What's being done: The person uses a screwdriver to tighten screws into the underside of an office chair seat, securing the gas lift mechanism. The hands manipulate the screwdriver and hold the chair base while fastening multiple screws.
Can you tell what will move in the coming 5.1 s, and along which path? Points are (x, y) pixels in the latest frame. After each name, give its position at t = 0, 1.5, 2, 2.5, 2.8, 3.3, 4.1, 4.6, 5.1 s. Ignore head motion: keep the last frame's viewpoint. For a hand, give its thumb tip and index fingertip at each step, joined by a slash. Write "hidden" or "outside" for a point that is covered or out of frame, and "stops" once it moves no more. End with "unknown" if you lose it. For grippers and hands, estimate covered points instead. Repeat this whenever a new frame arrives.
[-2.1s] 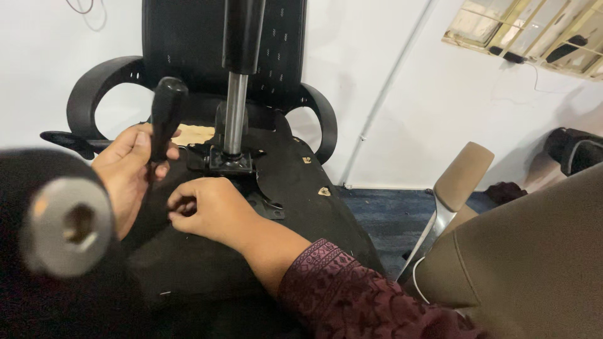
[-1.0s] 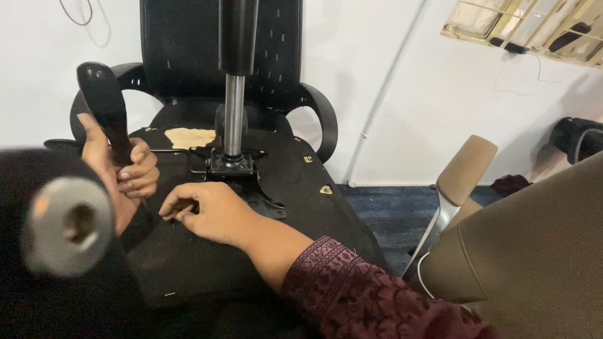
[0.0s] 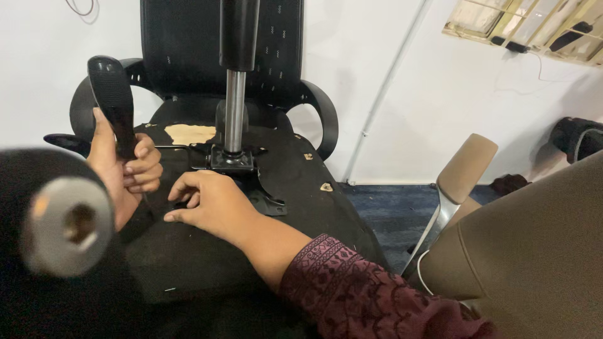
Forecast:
right hand: (166, 222)/(172, 201) (174, 213)/(167, 204) (176, 216)/(172, 203) (169, 218)/(173, 197) (174, 216)/(168, 201) (170, 218)/(178, 200) (173, 215)/(170, 202) (176, 215)/(166, 201) (178, 216)/(169, 204)

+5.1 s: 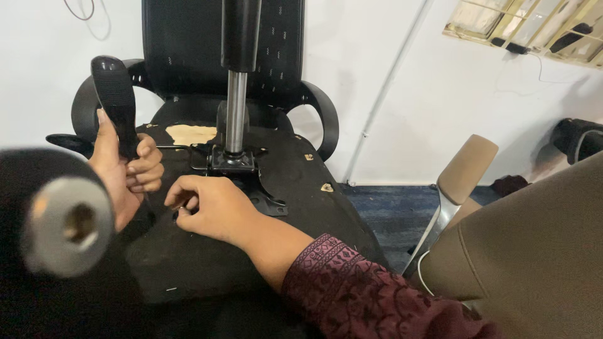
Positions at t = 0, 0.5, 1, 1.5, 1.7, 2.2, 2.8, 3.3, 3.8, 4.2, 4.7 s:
right hand: (180, 217)/(170, 205) (171, 216)/(179, 205) (171, 216)/(168, 203) (177, 214)/(171, 205) (175, 216)/(168, 204) (176, 215)/(172, 207) (177, 215)/(169, 204) (174, 215)/(169, 204) (170, 215)/(172, 205) (167, 224)/(171, 213) (175, 214)/(164, 209)

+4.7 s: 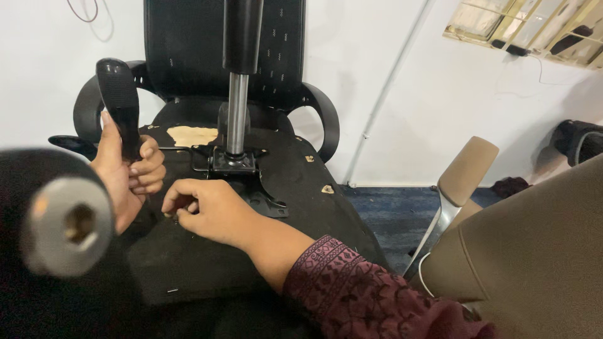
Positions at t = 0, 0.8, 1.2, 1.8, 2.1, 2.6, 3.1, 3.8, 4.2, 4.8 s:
right hand: (178, 215)/(167, 211) (174, 214)/(183, 207) (167, 227)/(173, 216) (167, 223)/(177, 210) (170, 218)/(179, 210) (175, 220)/(166, 213) (186, 216)/(161, 198) (176, 219)/(181, 209) (178, 220)/(169, 213) (175, 215)/(168, 199)

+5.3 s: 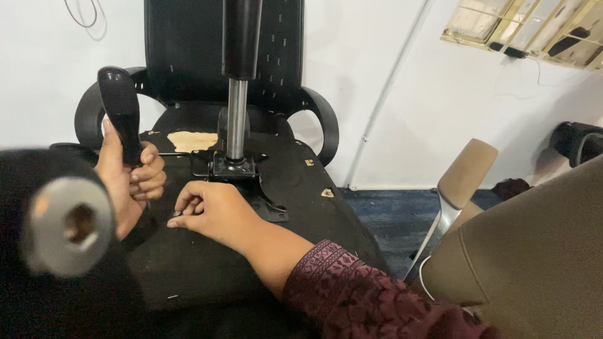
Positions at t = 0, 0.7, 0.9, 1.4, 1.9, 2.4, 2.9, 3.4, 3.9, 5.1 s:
long silver screw: (177, 215) (178, 217) (180, 216) (176, 216) (177, 218) (180, 216) (177, 218) (181, 215) (182, 213) (191, 228)
right hand: (169, 227)/(178, 214) (178, 222)/(163, 214) (181, 224)/(166, 207) (174, 219)/(174, 205) (175, 226)/(173, 217) (174, 232)/(170, 211) (180, 221)/(167, 214) (177, 221)/(170, 195) (181, 207)/(175, 201) (177, 236)/(168, 231)

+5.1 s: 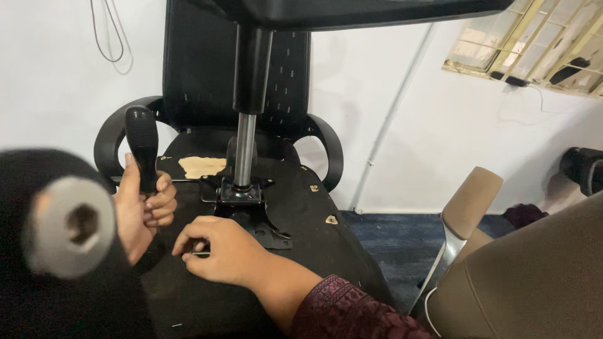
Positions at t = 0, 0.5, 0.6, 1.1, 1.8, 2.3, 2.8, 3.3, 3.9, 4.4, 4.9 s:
black-handled screwdriver: (148, 182) (147, 175) (153, 172) (156, 172) (145, 174) (144, 174) (144, 175) (143, 175) (139, 175) (138, 175) (156, 165)
silver screw: hidden (221, 248) (221, 248) (208, 246) (190, 242) stops
left hand: (121, 155)/(158, 191) (128, 160)/(159, 179) (143, 164)/(169, 172) (153, 167)/(175, 170) (144, 169)/(165, 173) (141, 170)/(164, 174) (142, 168)/(165, 173) (142, 169)/(164, 174) (139, 169)/(161, 174) (136, 169)/(159, 173) (155, 159)/(172, 154)
right hand: (186, 261)/(178, 255) (224, 210)/(218, 207) (219, 215)/(213, 213) (221, 250)/(222, 240) (188, 239)/(186, 230) (193, 244)/(188, 238) (191, 241)/(187, 236) (196, 243)/(185, 238) (192, 232)/(186, 228) (191, 240)/(187, 234) (190, 247)/(187, 226)

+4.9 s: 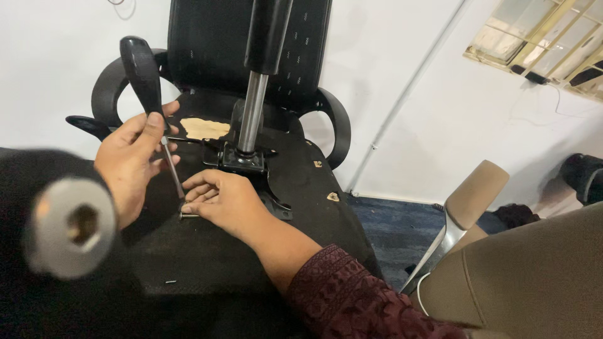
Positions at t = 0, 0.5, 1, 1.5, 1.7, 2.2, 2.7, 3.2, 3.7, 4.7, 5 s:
black-handled screwdriver: (158, 121) (168, 119) (178, 124) (181, 132) (185, 132) (184, 133) (186, 134) (178, 134) (187, 133) stops
left hand: (158, 114)/(176, 112) (161, 115)/(178, 105) (176, 121)/(193, 112) (171, 122)/(193, 116) (187, 135)/(197, 125) (187, 148)/(196, 141) (185, 148)/(188, 125) (184, 146)/(177, 122) (176, 141)/(188, 129) (191, 147)/(189, 133) (189, 147)/(192, 133)
right hand: (187, 210)/(185, 189) (189, 208)/(184, 194) (188, 192)/(179, 182) (184, 202)/(183, 191) (182, 201)/(185, 192) (186, 202)/(186, 194) (189, 173)/(186, 167) (186, 186)/(184, 179) (190, 189)/(187, 182) stops

